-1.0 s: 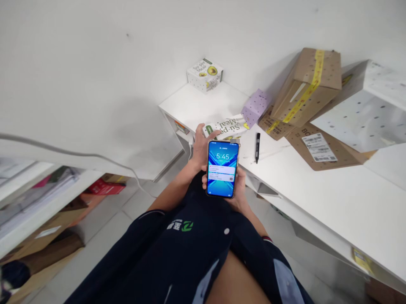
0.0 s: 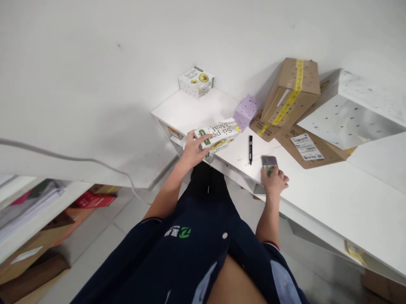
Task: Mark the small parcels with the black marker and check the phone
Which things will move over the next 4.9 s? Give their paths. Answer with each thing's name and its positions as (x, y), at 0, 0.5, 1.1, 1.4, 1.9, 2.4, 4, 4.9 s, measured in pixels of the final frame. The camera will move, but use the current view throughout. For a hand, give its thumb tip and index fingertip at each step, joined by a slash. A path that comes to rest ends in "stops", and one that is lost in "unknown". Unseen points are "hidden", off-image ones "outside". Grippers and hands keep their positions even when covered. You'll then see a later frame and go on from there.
white Super Meal avocado box: (218, 138) (215, 106) (239, 94) (239, 98) stops
white Super Meal avocado box: (196, 82) (196, 82) (196, 82) (198, 79) (197, 82) (209, 125) (213, 138) (203, 152)
left hand: (208, 148)/(210, 136) (215, 118)/(212, 105) (234, 105)/(228, 88) (205, 88)/(192, 76) (204, 94)/(191, 82) (214, 141)/(203, 124) unknown
right hand: (264, 169)/(275, 166) (233, 161)/(231, 160) (233, 161)/(230, 163) (233, 161)/(229, 164) (232, 161)/(229, 164) (234, 161)/(230, 165) (211, 159)/(213, 149) (207, 171)/(214, 151)

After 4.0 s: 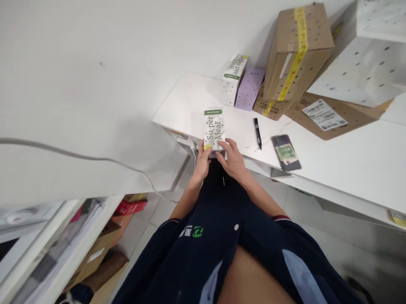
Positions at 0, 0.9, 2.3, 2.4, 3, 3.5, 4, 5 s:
white Super Meal avocado box: (214, 131) (207, 147) (225, 130) (225, 130) (225, 133) (223, 147) (225, 145) (228, 136)
right hand: (217, 153)/(217, 142) (215, 165)/(217, 143) (233, 154)/(227, 141) (232, 153)/(228, 140) (227, 153)/(237, 134) (240, 150)/(248, 138) (243, 143)/(250, 133) (243, 144)/(244, 136)

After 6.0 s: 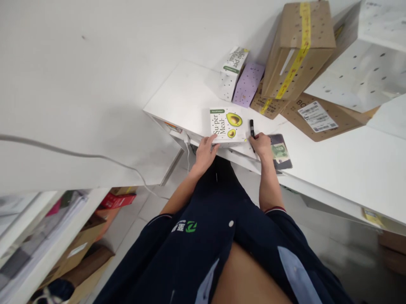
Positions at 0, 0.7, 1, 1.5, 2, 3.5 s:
black marker: (252, 135) (246, 126) (239, 124) (237, 126) (235, 124) (262, 129)
right hand: (251, 138)/(253, 139) (232, 124)/(235, 122) (225, 123)/(225, 126) (224, 124)/(224, 129) (222, 124)/(223, 129) (253, 129)/(255, 137)

